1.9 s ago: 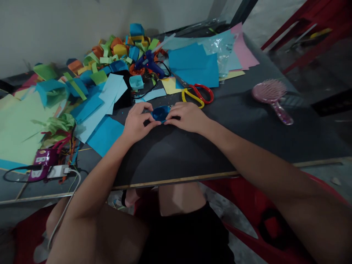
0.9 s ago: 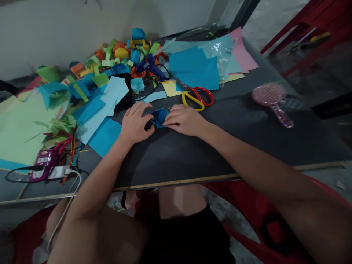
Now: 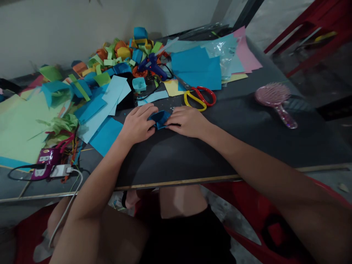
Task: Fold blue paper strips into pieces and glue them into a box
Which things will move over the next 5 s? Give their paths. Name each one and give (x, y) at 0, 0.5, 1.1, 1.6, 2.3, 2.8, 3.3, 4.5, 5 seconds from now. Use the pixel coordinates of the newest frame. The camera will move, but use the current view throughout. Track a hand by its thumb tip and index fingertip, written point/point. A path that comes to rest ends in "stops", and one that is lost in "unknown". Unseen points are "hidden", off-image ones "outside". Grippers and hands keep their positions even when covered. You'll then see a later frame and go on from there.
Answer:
left hand: (153, 125)/(152, 127) (153, 123)/(153, 125) (154, 123)/(155, 124) (153, 124)/(152, 128) (153, 128)/(152, 128) (158, 131)/(157, 131) (161, 129)/(159, 131) (162, 133)/(159, 131) (162, 134)/(160, 134)

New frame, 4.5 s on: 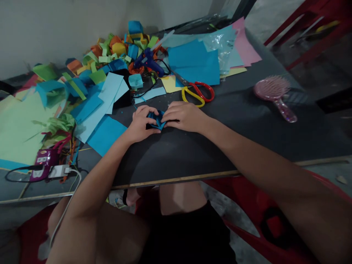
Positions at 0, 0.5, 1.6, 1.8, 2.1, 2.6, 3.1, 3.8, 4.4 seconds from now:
left hand: (159, 131)/(157, 129) (159, 132)/(157, 132) (162, 137)/(155, 135) (161, 136)/(157, 133) (161, 128)/(154, 118) (159, 126)/(155, 126) (159, 130)/(154, 129) (154, 127)/(152, 120) (154, 128)/(152, 127)

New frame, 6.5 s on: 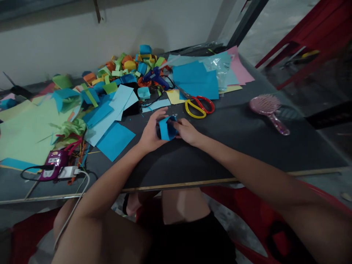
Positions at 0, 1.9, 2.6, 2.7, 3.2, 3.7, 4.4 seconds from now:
dark blue folded paper box: (167, 128) (148, 109) (149, 109) (149, 109) (146, 109) (145, 108) hidden
small light blue paper box: (144, 93) (154, 108) (156, 106) (155, 107) (154, 108) (153, 109) hidden
left hand: (175, 140)/(168, 112) (140, 111)/(153, 107) unknown
right hand: (166, 120)/(173, 132) (142, 117)/(154, 87) (151, 113)/(157, 93) (150, 114)/(154, 95) (149, 117)/(156, 92) (150, 118)/(156, 93) (149, 122)/(161, 92)

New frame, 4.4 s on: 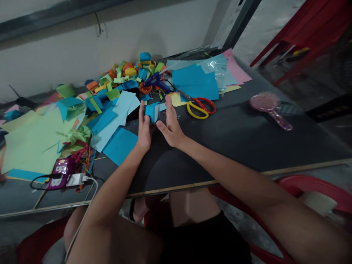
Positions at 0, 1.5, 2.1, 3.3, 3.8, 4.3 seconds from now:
blue paper strip: (103, 122) (100, 122) (108, 118) (164, 126) stops
right hand: (156, 125)/(165, 95) (162, 113)/(167, 98) (162, 115)/(162, 102) (170, 125)/(170, 123) (171, 126)/(171, 123) (171, 124)/(169, 124)

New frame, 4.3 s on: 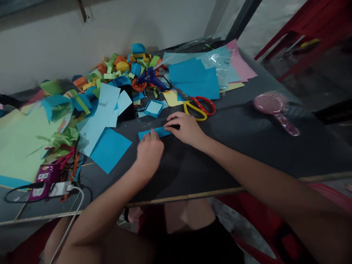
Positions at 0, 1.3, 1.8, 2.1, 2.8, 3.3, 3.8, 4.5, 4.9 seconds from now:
blue paper strip: (155, 133) (156, 131) (160, 129) (163, 126) (164, 136) (170, 134) (164, 129) (162, 128) (161, 127)
left hand: (151, 138)/(153, 132) (174, 153)/(145, 134) (173, 148)/(149, 131) (169, 140)/(156, 121) (160, 137)/(157, 127) (163, 146)/(161, 142) (163, 144)/(161, 138) (155, 138)/(157, 143) (156, 136)/(151, 141)
right hand: (165, 127)/(163, 127) (166, 148)/(158, 134) (175, 143)/(176, 132) (174, 140)/(177, 135) (167, 126)/(169, 133) (171, 128)/(171, 124) (171, 132)/(172, 131) (168, 131)/(170, 131) (168, 127)/(172, 128)

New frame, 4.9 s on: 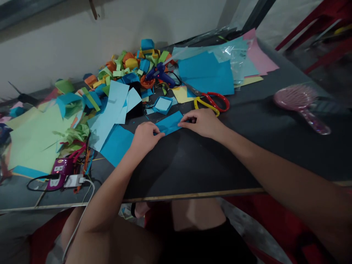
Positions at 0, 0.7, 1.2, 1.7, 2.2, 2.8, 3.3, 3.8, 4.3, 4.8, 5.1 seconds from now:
blue paper strip: (169, 124) (170, 125) (169, 125) (166, 124) (166, 126) (168, 124) (167, 124) (168, 123) (187, 132) (184, 140) (165, 138)
left hand: (164, 133)/(159, 138) (164, 133)/(155, 139) (163, 133)/(153, 141) (157, 128)/(148, 137) (177, 145)/(169, 135) (168, 147)/(161, 136) (174, 146)/(159, 135) (174, 144)/(158, 135) (169, 133)/(168, 134) (165, 130)/(168, 129) (163, 124)/(168, 116)
right hand: (176, 124)/(181, 125) (180, 127)/(184, 129) (177, 125)/(184, 127) (178, 124)/(186, 126) (176, 123)/(185, 125) (172, 142)/(162, 140) (179, 133)/(170, 131) (199, 119)/(195, 124) (193, 110)/(182, 108) (185, 127)/(171, 132) (176, 133)/(170, 136)

